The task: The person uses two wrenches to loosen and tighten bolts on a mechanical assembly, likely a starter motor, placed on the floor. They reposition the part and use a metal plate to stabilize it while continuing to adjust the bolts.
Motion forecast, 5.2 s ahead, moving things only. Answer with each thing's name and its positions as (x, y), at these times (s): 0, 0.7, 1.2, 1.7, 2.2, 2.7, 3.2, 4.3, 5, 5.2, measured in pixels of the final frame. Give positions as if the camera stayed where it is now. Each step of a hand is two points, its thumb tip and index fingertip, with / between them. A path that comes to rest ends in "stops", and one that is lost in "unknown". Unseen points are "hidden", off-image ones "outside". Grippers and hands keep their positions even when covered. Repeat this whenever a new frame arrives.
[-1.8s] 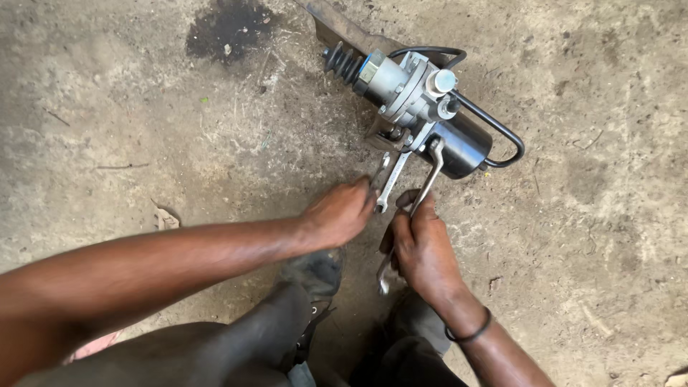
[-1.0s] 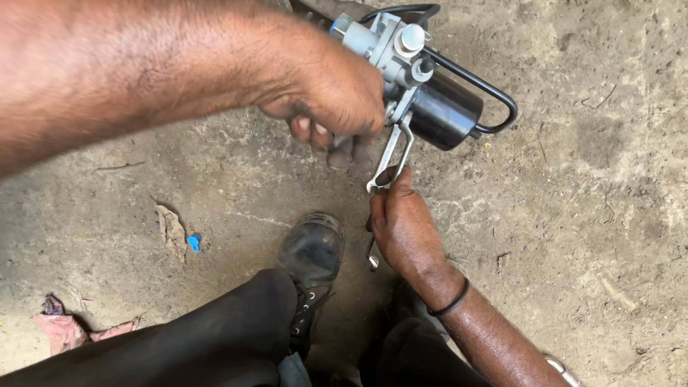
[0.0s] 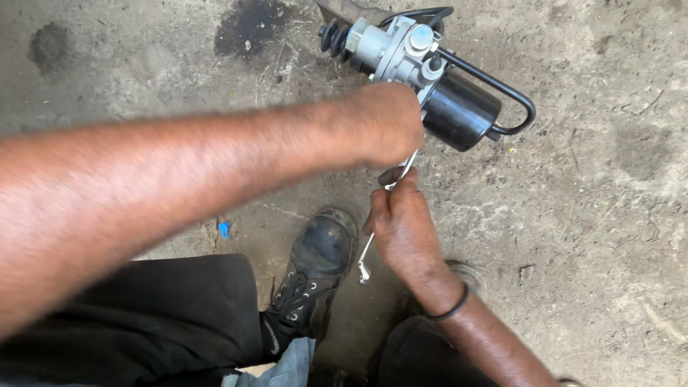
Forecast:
long offset ring wrench: (389, 193) (385, 199) (389, 196) (392, 196) (386, 194) (384, 201) (394, 192) (410, 171) (413, 168) (416, 172)
silver open-end wrench: hidden (388, 131) (367, 135) (380, 126) (393, 116) (390, 115) (387, 115) (401, 98) (404, 92) (406, 91)
left hand: (395, 147)/(385, 134) (383, 151)/(377, 129) (356, 156)/(348, 156) (387, 124)/(373, 130) (387, 156)/(378, 162) (397, 125)/(393, 153) (384, 117)/(396, 164) (396, 93)/(404, 119) (409, 75)/(409, 105) (402, 89)/(403, 131)
right hand: (382, 195)/(394, 186) (384, 185)/(377, 187) (386, 185)/(375, 184) (385, 185)/(378, 182) (380, 177)/(380, 181) (376, 183)/(364, 187) (407, 163)/(387, 196) (425, 142)/(405, 178) (430, 139)/(409, 171) (433, 141)/(411, 173)

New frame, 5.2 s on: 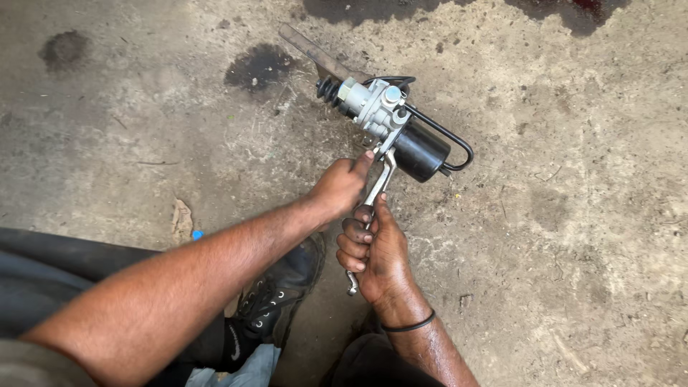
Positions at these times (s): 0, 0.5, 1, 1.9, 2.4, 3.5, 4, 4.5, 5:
long offset ring wrench: (371, 219) (370, 217) (370, 218) (369, 226) (362, 219) (363, 218) (365, 218) (397, 194) (485, 161)
silver open-end wrench: (371, 157) (358, 179) (364, 165) hidden hidden (366, 174) (369, 172) (363, 149) (323, 81)
left hand: (368, 155)/(367, 187) (358, 175)/(367, 191) (358, 167)/(368, 181) (374, 164)/(371, 194) (377, 167)/(377, 201) (378, 171)/(372, 200) (378, 172)/(368, 201) (369, 153)/(369, 177) (349, 82)/(306, 63)
right hand: (386, 197)/(367, 219) (386, 199)/(364, 220) (387, 199)/(366, 221) (380, 203)/(362, 224) (369, 211)/(352, 232) (369, 209)/(353, 231) (368, 206)/(352, 227) (386, 196)/(382, 222) (473, 154)/(457, 161)

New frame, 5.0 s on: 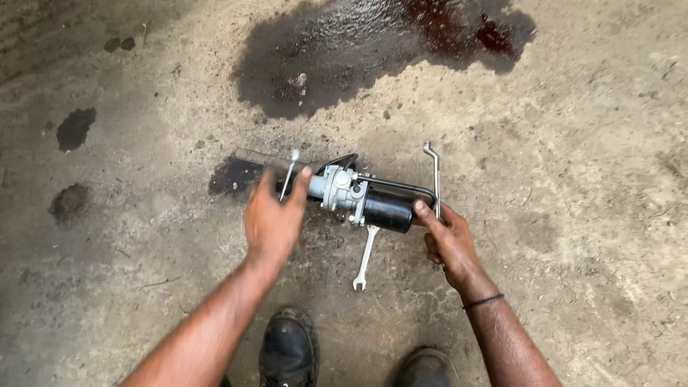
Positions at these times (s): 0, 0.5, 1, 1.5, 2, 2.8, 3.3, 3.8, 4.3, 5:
silver and black cylinder assembly with bracket: (349, 196) (339, 212) (342, 258) (351, 250) stops
long offset ring wrench: (437, 204) (409, 233) (412, 274) (449, 250) (432, 245) (463, 226) (448, 220) (412, 188) (422, 206) (387, 223)
silver open-end wrench: (288, 178) (296, 174) (300, 230) hidden hidden (372, 203) (373, 212) stops
left hand: (306, 174)/(273, 168) (306, 180)/(302, 188) (311, 233)/(304, 236) (334, 194)/(351, 197) (366, 225)/(365, 221) (378, 210)/(375, 213) (376, 224)/(370, 210) (377, 227)/(376, 218) (381, 217)/(378, 221) (381, 218)/(382, 219)
right hand: (423, 202)/(419, 209) (394, 227)/(388, 238) (400, 284)/(394, 288) (452, 256)/(438, 257) (439, 246)/(429, 229) (464, 218)/(445, 226) (452, 205)/(433, 226) (406, 168)/(397, 190) (411, 212)/(401, 226) (389, 214)/(380, 229)

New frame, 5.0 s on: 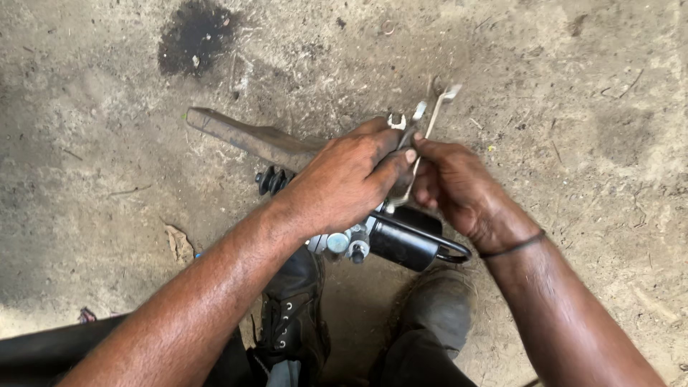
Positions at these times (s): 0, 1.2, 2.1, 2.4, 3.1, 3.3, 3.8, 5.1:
long offset ring wrench: (421, 148) (457, 123) (475, 127) (494, 190) (463, 128) (457, 134) (415, 151) (426, 149)
left hand: (413, 155)/(414, 144) (407, 159)/(400, 158) (409, 158)/(396, 156) (408, 158)/(401, 159) (407, 160)/(397, 165) (407, 159)/(399, 162) (408, 159)/(405, 150) (410, 157)/(413, 143)
right hand: (426, 132)/(409, 157) (426, 129)/(406, 150) (459, 143)/(439, 164) (426, 174)/(406, 180) (428, 134)/(406, 159) (446, 127)/(428, 156) (419, 129)/(401, 155) (426, 130)/(405, 150)

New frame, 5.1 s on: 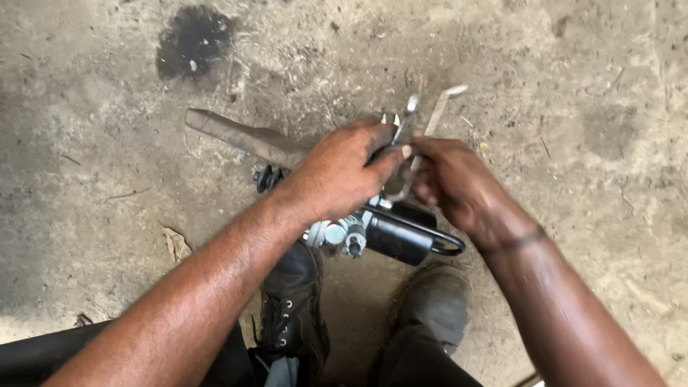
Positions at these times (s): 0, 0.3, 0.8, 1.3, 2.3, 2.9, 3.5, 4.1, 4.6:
long offset ring wrench: (424, 142) (487, 175) (485, 133) (419, 145) (483, 146) (459, 128) (414, 144) (461, 126) (443, 127)
left hand: (409, 148)/(411, 136) (405, 151)/(395, 154) (404, 149)/(392, 156) (410, 153)/(404, 144) (406, 155)/(403, 149) (405, 154)/(402, 154) (409, 152)/(404, 143) (400, 158)/(395, 160) (402, 164)/(396, 165)
right hand: (424, 123)/(403, 144) (433, 194)/(416, 200) (458, 153)/(438, 173) (418, 130)/(403, 143) (442, 165)/(423, 179) (442, 133)/(425, 152) (413, 132)/(399, 149) (436, 150)/(418, 161) (463, 97)/(440, 133)

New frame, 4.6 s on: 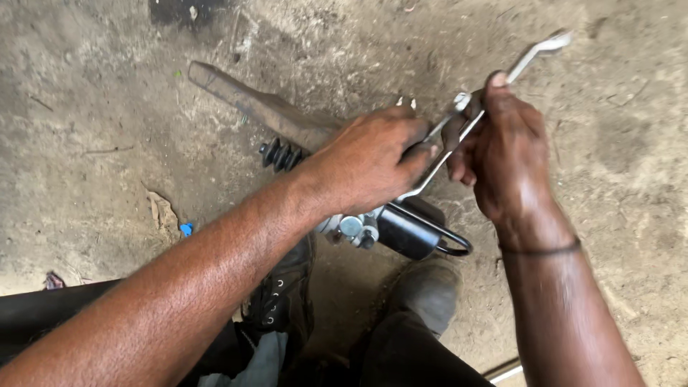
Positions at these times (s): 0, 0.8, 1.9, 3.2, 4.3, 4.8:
long offset ring wrench: (478, 118) (523, 162) (486, 133) (529, 168) (565, 141) (542, 159)
silver open-end wrench: (439, 127) (434, 130) (446, 129) (412, 103) hidden hidden
left hand: (430, 153)/(420, 154) (429, 154)/(419, 156) (432, 152)/(423, 155) (428, 123)/(423, 118) (467, 42)/(465, 87) (463, 43)/(470, 63)
right hand: (506, 88)/(473, 124) (501, 165)/(466, 167) (584, 45)/(546, 87) (543, 101)/(498, 137) (543, 60)/(525, 102) (558, 116)/(508, 153)

